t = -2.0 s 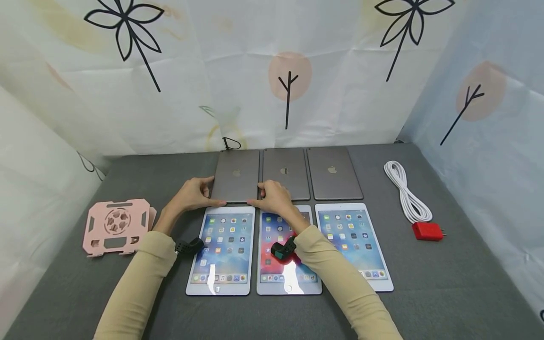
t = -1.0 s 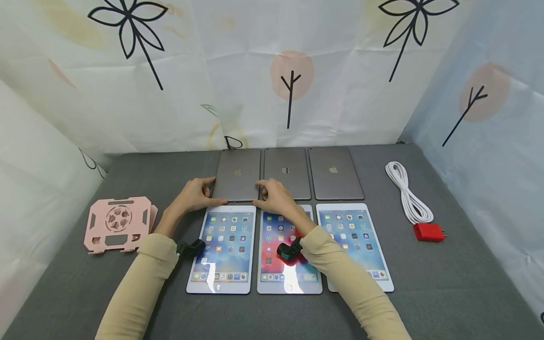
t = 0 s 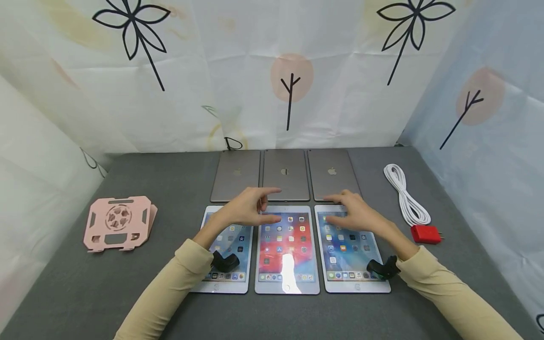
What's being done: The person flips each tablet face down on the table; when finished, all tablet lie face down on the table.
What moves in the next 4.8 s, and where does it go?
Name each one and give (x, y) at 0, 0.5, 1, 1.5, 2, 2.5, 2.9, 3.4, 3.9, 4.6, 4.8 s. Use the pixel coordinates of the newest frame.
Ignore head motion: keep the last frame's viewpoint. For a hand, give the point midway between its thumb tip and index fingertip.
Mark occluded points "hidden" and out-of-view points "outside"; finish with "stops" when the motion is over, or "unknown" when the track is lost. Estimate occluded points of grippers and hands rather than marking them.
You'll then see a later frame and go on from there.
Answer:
white and gold tablet with blue wallpaper: (352, 246) (352, 246) (352, 246) (352, 246) (354, 244) (353, 241) (349, 238) (351, 239) (353, 239) (349, 238) (345, 237)
left hand: (279, 206) (313, 221) (320, 219) (321, 219) (321, 219) (321, 219) (323, 219) (328, 219) (335, 220) (336, 197) (337, 196)
right hand: (324, 210) (355, 214) (360, 215) (363, 215) (364, 209) (365, 198) (358, 193) (357, 191) (355, 189) (347, 188) (342, 191)

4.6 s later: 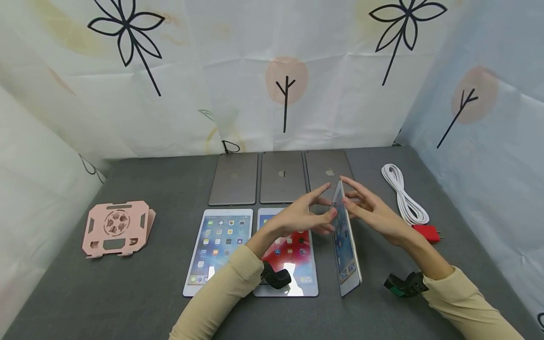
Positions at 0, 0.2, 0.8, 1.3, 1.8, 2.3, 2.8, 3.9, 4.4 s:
white and gold tablet with blue wallpaper: (346, 239) (342, 238) (330, 239) (327, 245) (339, 248) (348, 245) stops
left hand: (333, 198) (334, 197) (319, 198) (309, 207) (317, 215) (321, 218) stops
right hand: (343, 189) (338, 192) (330, 214) (333, 216) (350, 216) (355, 213) (353, 216) stops

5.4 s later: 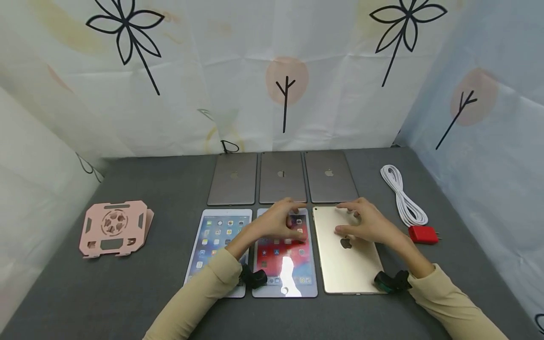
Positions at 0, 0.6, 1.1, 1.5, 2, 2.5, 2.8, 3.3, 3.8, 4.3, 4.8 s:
white and gold tablet with red wallpaper: (285, 251) (285, 251) (285, 251) (284, 251) (283, 248) (285, 245) (291, 244) (298, 243) (294, 243) (280, 244) (272, 246)
left hand: (306, 223) (257, 221) (258, 224) (261, 224) (261, 224) (267, 225) (277, 225) (292, 225) (288, 203) (275, 198) (259, 207)
right hand: (335, 220) (307, 217) (302, 220) (303, 220) (304, 210) (304, 204) (304, 199) (302, 195) (293, 198) (283, 215) (286, 216)

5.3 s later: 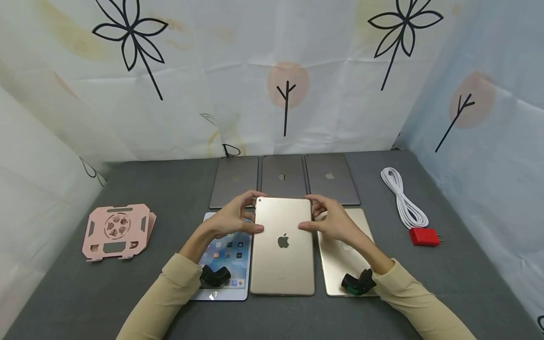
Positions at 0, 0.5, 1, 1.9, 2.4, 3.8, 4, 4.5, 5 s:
left hand: (265, 215) (267, 219) (267, 224) (267, 224) (260, 224) (208, 230) stops
right hand: (301, 213) (301, 215) (300, 221) (300, 221) (288, 220) (245, 225) (245, 223) (247, 222) (247, 215)

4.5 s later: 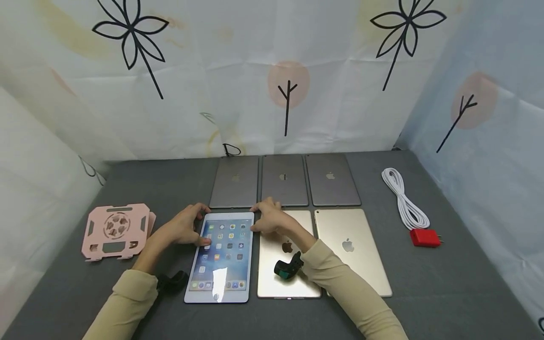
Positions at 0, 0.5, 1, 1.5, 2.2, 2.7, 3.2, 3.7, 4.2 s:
white and gold tablet with blue wallpaper: (222, 256) (220, 254) (226, 251) (236, 247) (230, 248) (221, 249) (213, 250) (222, 251) (227, 253)
left hand: (208, 230) (209, 228) (217, 228) (234, 228) (232, 214) (220, 197) (204, 205) (207, 217) (213, 222)
right hand: (248, 222) (248, 215) (247, 205) (245, 198) (232, 205) (230, 216) (234, 220) (242, 220) (245, 222)

